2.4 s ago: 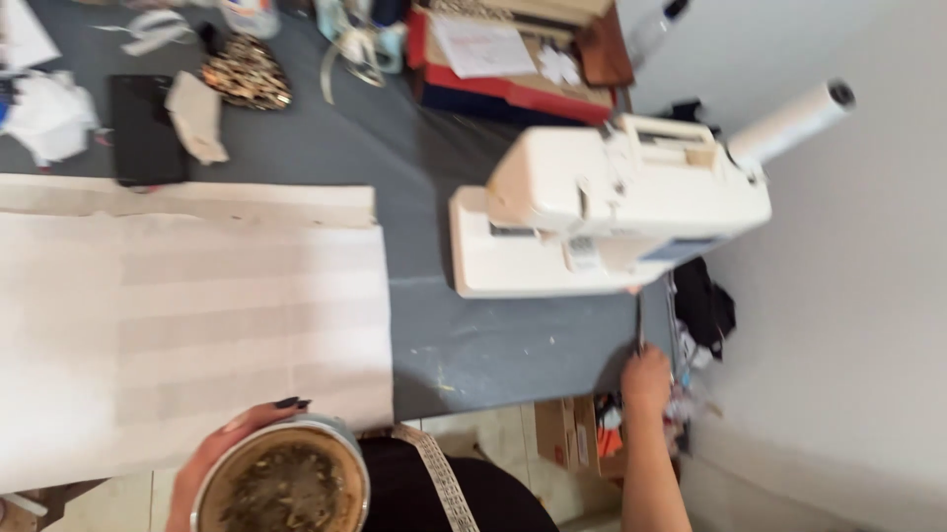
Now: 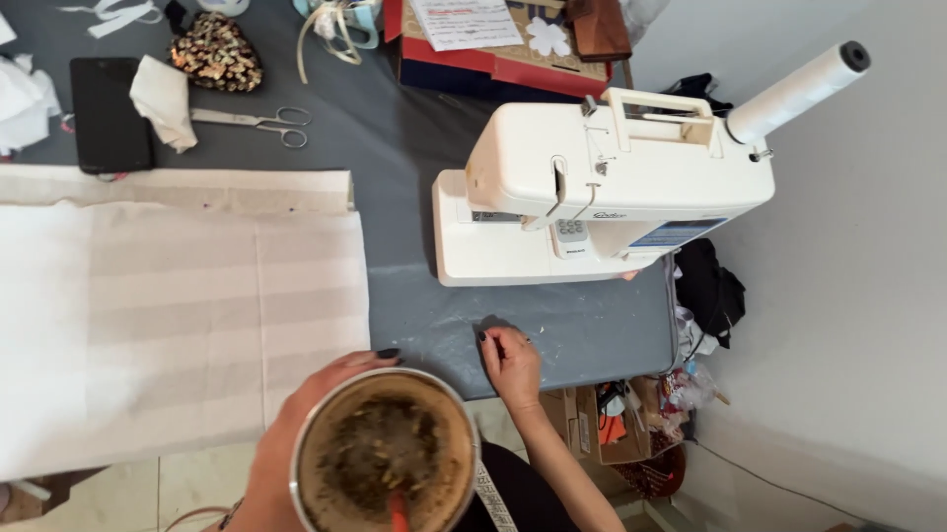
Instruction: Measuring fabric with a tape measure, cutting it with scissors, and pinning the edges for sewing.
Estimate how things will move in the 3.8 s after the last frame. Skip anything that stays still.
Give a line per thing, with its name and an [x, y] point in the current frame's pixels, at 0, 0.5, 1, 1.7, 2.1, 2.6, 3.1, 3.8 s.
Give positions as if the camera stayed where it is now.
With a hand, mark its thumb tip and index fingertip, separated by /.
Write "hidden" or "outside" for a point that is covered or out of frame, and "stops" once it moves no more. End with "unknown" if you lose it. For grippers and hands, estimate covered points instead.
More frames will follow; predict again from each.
metal mate cup with red straw: hidden [444, 475] [404, 513] [390, 513] [374, 491] [247, 346] [227, 127] [216, 100]

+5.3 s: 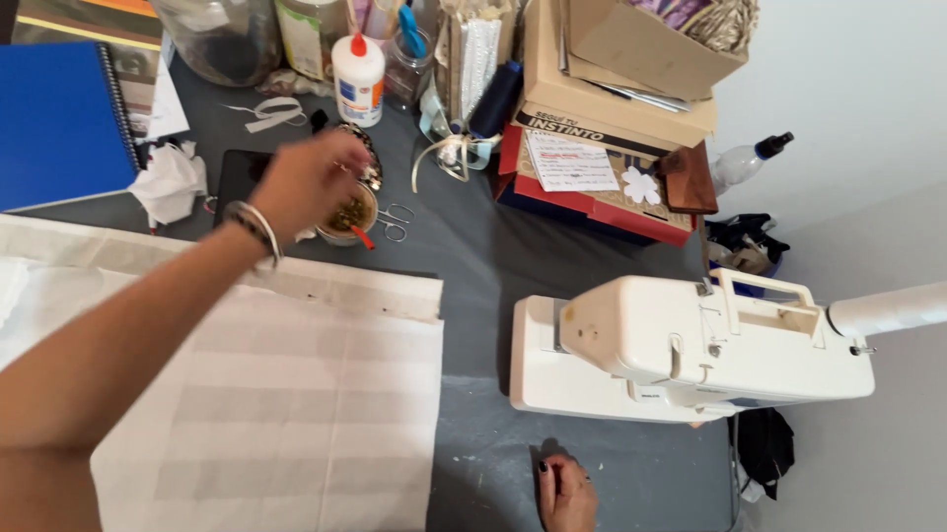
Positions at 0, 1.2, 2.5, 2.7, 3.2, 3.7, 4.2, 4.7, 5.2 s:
white remote control: [648, 393] hidden [652, 401] [644, 394] [543, 438] [438, 206] [438, 217] stops
white fabric with folded hem: [207, 399] [207, 399] [207, 399] [207, 399] [207, 399] [207, 399] [207, 399] [110, 403] [111, 395]
left hand: [348, 188]/[371, 176] [325, 144]/[337, 147] [209, 405]/[217, 388] [220, 462]/[219, 437] outside/[159, 519] outside outside [64, 284]/[77, 277] [75, 269]/[76, 265]
right hand: [546, 468]/[549, 463] [549, 469]/[554, 468] [632, 401]/[667, 392] [627, 394]/[661, 383] [548, 498]/[571, 440] [448, 240]/[458, 206] [357, 345]/[353, 323] [377, 338]/[370, 323] [385, 323]/[377, 315]

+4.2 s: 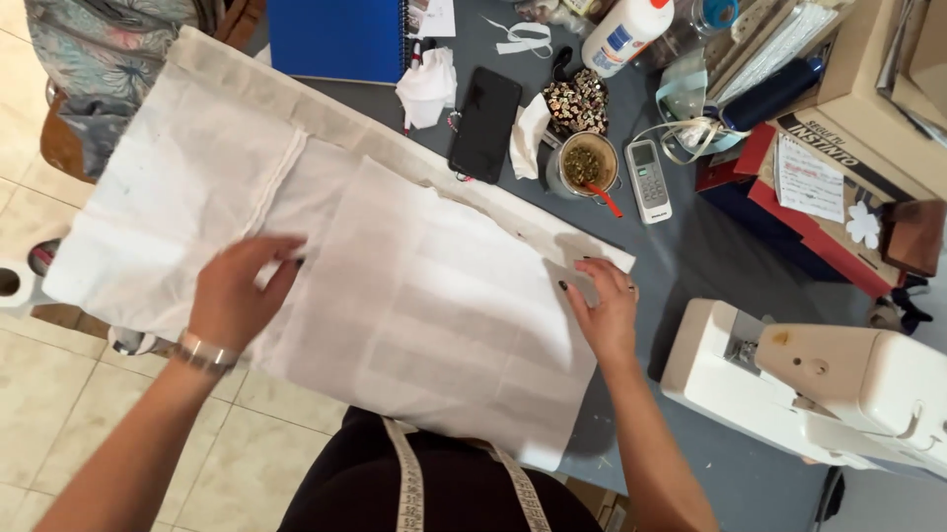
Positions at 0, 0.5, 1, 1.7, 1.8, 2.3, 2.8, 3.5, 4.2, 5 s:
white fabric with folded hem: [333, 273] [334, 265] [337, 262] [335, 276] [331, 297] [327, 292] [330, 262] [345, 267] [359, 281] [352, 274]
left hand: [293, 262]/[301, 242] [334, 149]/[345, 146] [343, 137]/[345, 134] [317, 163]/[319, 163] [309, 185]/[310, 189] [307, 195]/[311, 196] [493, 291]/[532, 268] [559, 336]/[577, 328] [611, 353]/[619, 349] [616, 368]/[626, 365]
right hand: [569, 285]/[576, 266] [570, 281]/[572, 266] [587, 271]/[585, 263] [610, 308]/[607, 301] [602, 324]/[599, 316] [592, 344]/[586, 333] [603, 339]/[614, 324] [633, 369]/[648, 346] [651, 419]/[664, 363] [613, 399]/[661, 353]

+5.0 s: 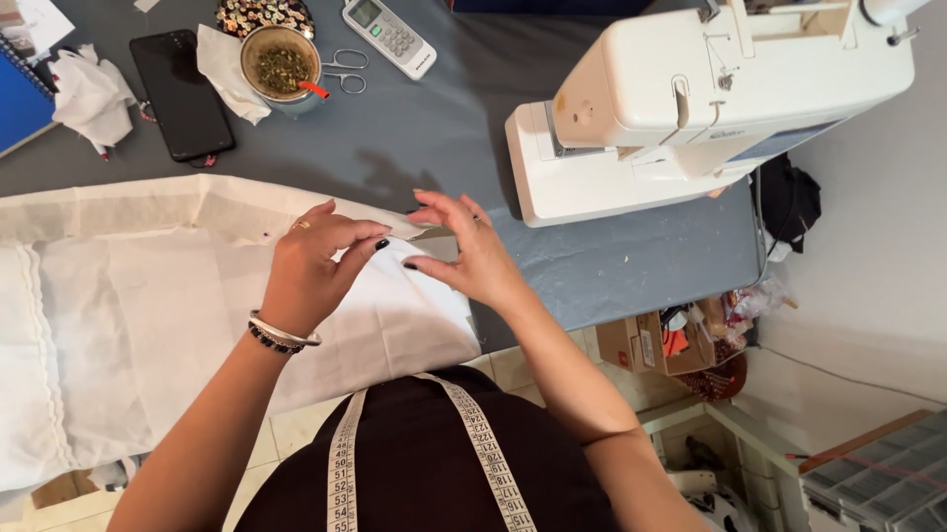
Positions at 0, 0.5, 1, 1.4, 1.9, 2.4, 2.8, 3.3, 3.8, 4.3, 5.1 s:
white fabric with folded hem: [170, 310] [195, 307] [196, 297] [213, 310] [215, 302] [224, 283] [216, 291] [219, 291] [194, 302] [128, 319] [106, 335]
left hand: [380, 239]/[384, 230] [438, 200]/[446, 182] [376, 223]/[380, 197] [425, 194]/[427, 190] [432, 183]/[432, 185] [425, 183]/[426, 177] [384, 233]/[389, 231] [411, 204]/[416, 202] [385, 247]/[394, 242] [368, 262]/[368, 218] [375, 285]/[381, 268]
right hand: [406, 267]/[419, 196] [459, 194]/[466, 176] [442, 207]/[451, 175] [440, 200]/[444, 170] [443, 187]/[454, 167] [471, 197]/[465, 188] [436, 234]/[436, 223] [439, 251]/[428, 235] [439, 257]/[443, 184] [388, 266]/[388, 257] [390, 272]/[392, 269]

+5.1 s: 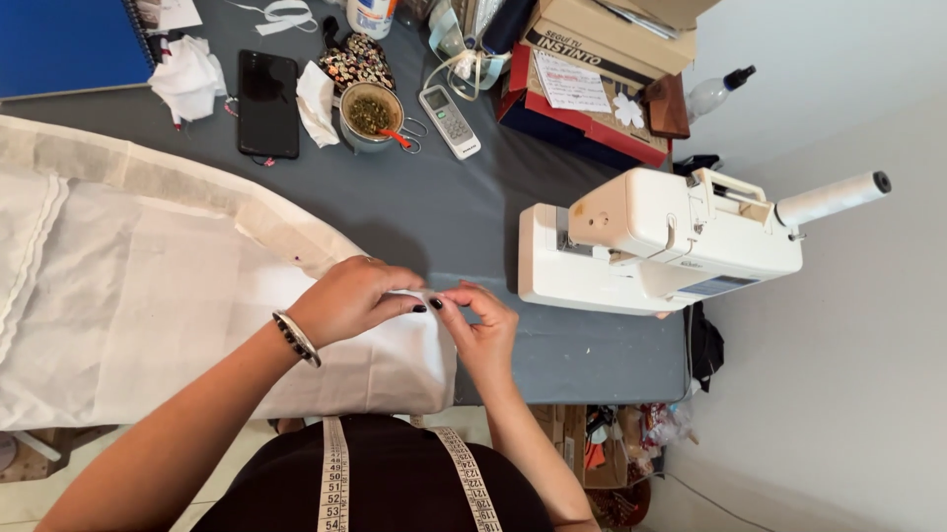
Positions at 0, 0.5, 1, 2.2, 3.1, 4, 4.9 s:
white fabric with folded hem: [170, 281] [157, 295] [195, 292] [176, 303] [164, 321] [95, 328] [150, 287]
left hand: [419, 307]/[425, 294] [333, 398]/[341, 390] [383, 321]/[388, 316] [301, 244]/[307, 194] [205, 203]/[208, 201] [113, 255]/[110, 251] [144, 191]/[151, 190]
right hand: [437, 299]/[439, 297] [364, 397]/[367, 370] [408, 364]/[411, 357] [461, 241]/[462, 236] [448, 252]/[438, 245] [456, 287]/[457, 283] [450, 248]/[449, 240]

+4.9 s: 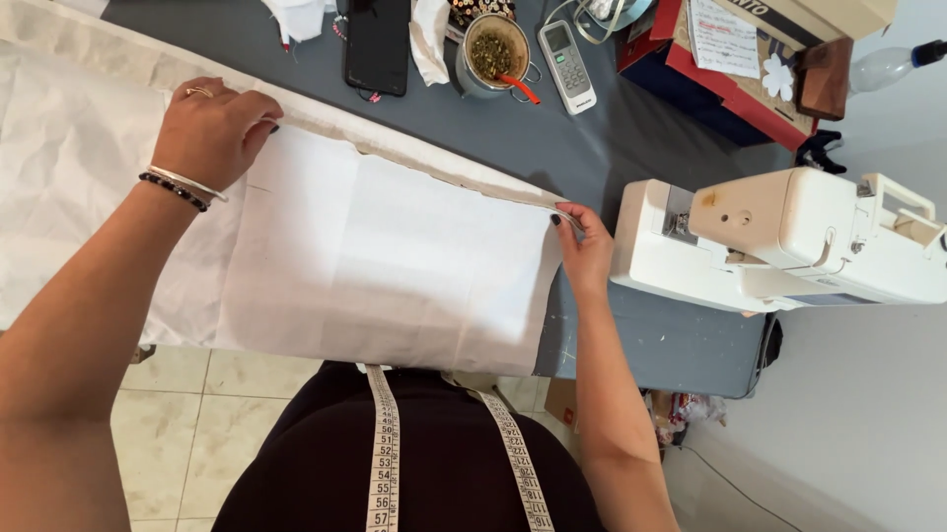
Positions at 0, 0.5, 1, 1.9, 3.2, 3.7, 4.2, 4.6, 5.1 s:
white fabric with folded hem: [266, 222] [270, 228] [267, 226] [253, 231] [278, 213] [288, 217] [253, 211] [219, 199] [219, 204]
left hand: [260, 116]/[268, 117] [280, 139]/[275, 151] [279, 141]/[274, 150] [312, 132]/[311, 139] [294, 132]/[299, 130] [271, 130]/[271, 133] [271, 140]/[270, 135] [255, 100]/[255, 109] [262, 113]/[262, 114]
right hand: [560, 218]/[560, 209] [554, 238]/[552, 218] [390, 188]/[384, 162] [335, 149]/[335, 145] [372, 198]/[360, 177] [378, 185]/[366, 180] [299, 153]/[303, 137] [299, 160]/[293, 152] [308, 138]/[300, 130]

